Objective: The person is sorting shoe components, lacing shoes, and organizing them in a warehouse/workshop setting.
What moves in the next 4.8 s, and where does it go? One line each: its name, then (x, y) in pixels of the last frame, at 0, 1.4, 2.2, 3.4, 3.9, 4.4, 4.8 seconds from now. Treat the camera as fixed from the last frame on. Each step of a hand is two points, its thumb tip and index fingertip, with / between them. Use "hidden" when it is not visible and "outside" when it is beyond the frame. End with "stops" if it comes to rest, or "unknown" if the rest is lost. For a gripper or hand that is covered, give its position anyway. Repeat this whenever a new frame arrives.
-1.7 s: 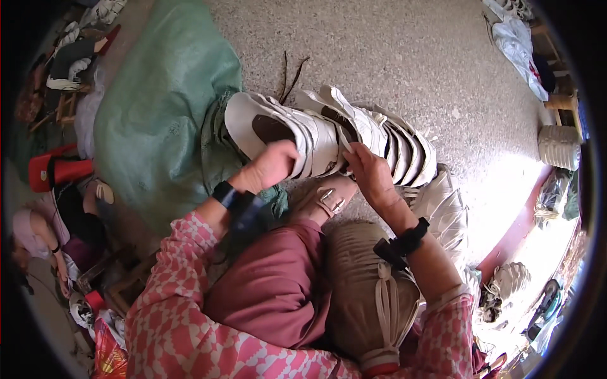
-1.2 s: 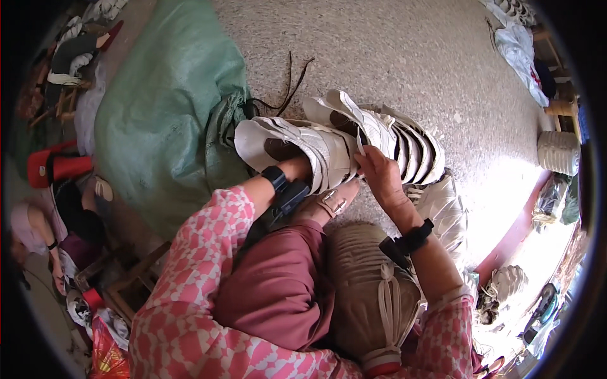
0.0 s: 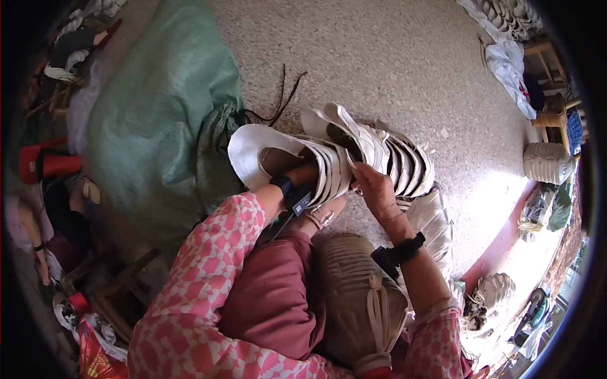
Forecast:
stack of white shoe uppers: (337, 156) (333, 153) (329, 155) (343, 154) (360, 154) (364, 161) (356, 157)
stack of white shoe uppers: (429, 230) (429, 230) (429, 230) (429, 230) (429, 230) (429, 230) (441, 264)
right hand: (355, 173)/(354, 165) (371, 178)/(366, 169) (366, 176)/(362, 160) (334, 202)/(334, 199) (335, 187)/(328, 182) (428, 305)/(425, 302) (422, 287)/(426, 275)

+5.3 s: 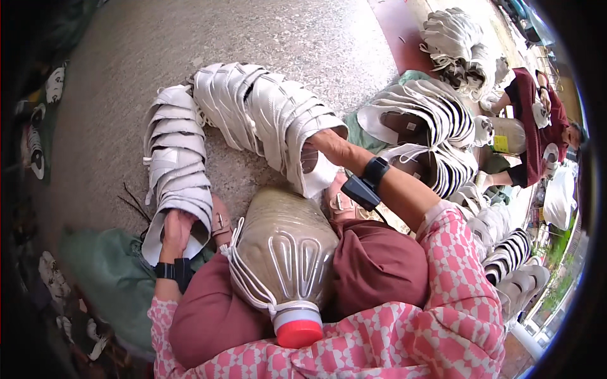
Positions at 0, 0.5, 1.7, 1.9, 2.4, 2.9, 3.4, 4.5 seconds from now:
stack of white shoe uppers: (177, 166) (176, 162) (177, 167) (176, 166) (176, 165) (171, 168) (172, 156) (164, 147)
stack of white shoe uppers: (270, 114) (263, 107) (259, 107) (258, 106) (261, 112) (255, 113) (240, 109) (235, 100)
white tying lace: hidden hidden hidden hidden hidden (338, 140) hidden (236, 179)
left hand: (176, 198)/(185, 195) (184, 200)/(188, 207) (186, 203)/(190, 213) (185, 203)/(189, 212) (193, 227)/(193, 238) (190, 227)/(193, 223) (201, 187)/(205, 191) (259, 215)/(253, 215)
right hand: (305, 147)/(292, 134) (294, 141)/(292, 148) (289, 150)/(291, 138) (297, 157)/(296, 156) (333, 139)/(336, 148) (340, 141)/(340, 145) (290, 133)/(294, 141) (260, 165)/(270, 181)

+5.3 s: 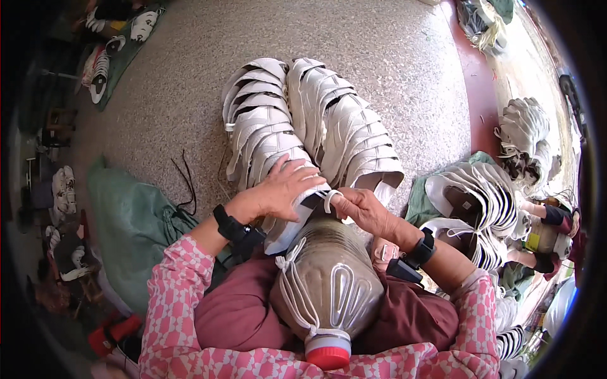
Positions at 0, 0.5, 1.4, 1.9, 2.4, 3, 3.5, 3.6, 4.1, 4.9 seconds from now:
stack of white shoe uppers: (343, 128) (343, 128) (330, 126) (340, 132) stops
white tying lace: (329, 199) (334, 204) (333, 239) (339, 193) (335, 198) (337, 179) (337, 182) (337, 181) (335, 177) (346, 162)
left hand: (301, 210)/(317, 186) (288, 184)/(301, 179) (371, 157)/(380, 149) (330, 177)/(342, 176) (314, 176)/(326, 171) (331, 167)/(336, 171) (290, 151)/(285, 150) (304, 145)/(298, 143) (308, 132)/(302, 156) (330, 162)/(338, 180)
right hand: (333, 200)/(336, 212) (352, 218)/(363, 225) (342, 260)/(350, 258) (353, 190)/(338, 179) (345, 190)/(333, 188) (348, 169)/(345, 160) (383, 179)/(378, 194) (381, 172)/(374, 187) (360, 173)/(374, 194) (373, 100)/(348, 103)

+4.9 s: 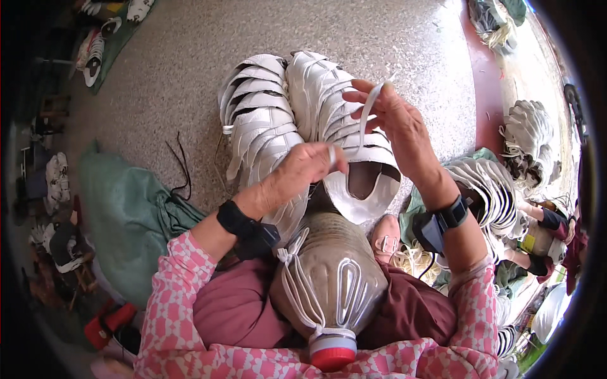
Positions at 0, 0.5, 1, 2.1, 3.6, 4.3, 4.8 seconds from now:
white tying lace: (353, 152) (308, 150) (324, 175) (324, 169) (322, 167) hidden hidden
left hand: (336, 151)/(342, 170) (288, 121)/(301, 129) (279, 222)/(294, 214) (319, 135)/(324, 138) (266, 168)/(270, 156) (265, 325)/(194, 310) (266, 323)/(196, 288)
right hand: (388, 87)/(358, 88) (318, 166)/(319, 158) (331, 165)/(316, 163) (336, 178)/(331, 170) (450, 220)/(434, 229) (360, 368)/(351, 361) (358, 371)/(339, 364)

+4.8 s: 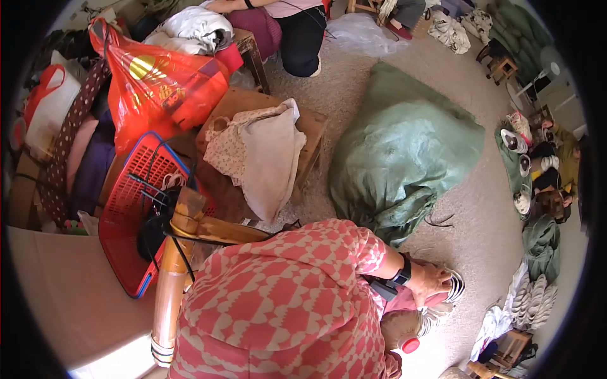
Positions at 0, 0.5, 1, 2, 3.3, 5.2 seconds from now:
left hand: (417, 309)/(448, 288) (421, 307)/(451, 287) (412, 305)/(445, 296) (436, 287)/(441, 277) unknown
right hand: (388, 355)/(399, 346) (363, 353)/(373, 347) (359, 367)/(372, 370) (352, 366)/(360, 368) (352, 372)/(361, 373) (352, 367)/(360, 368)

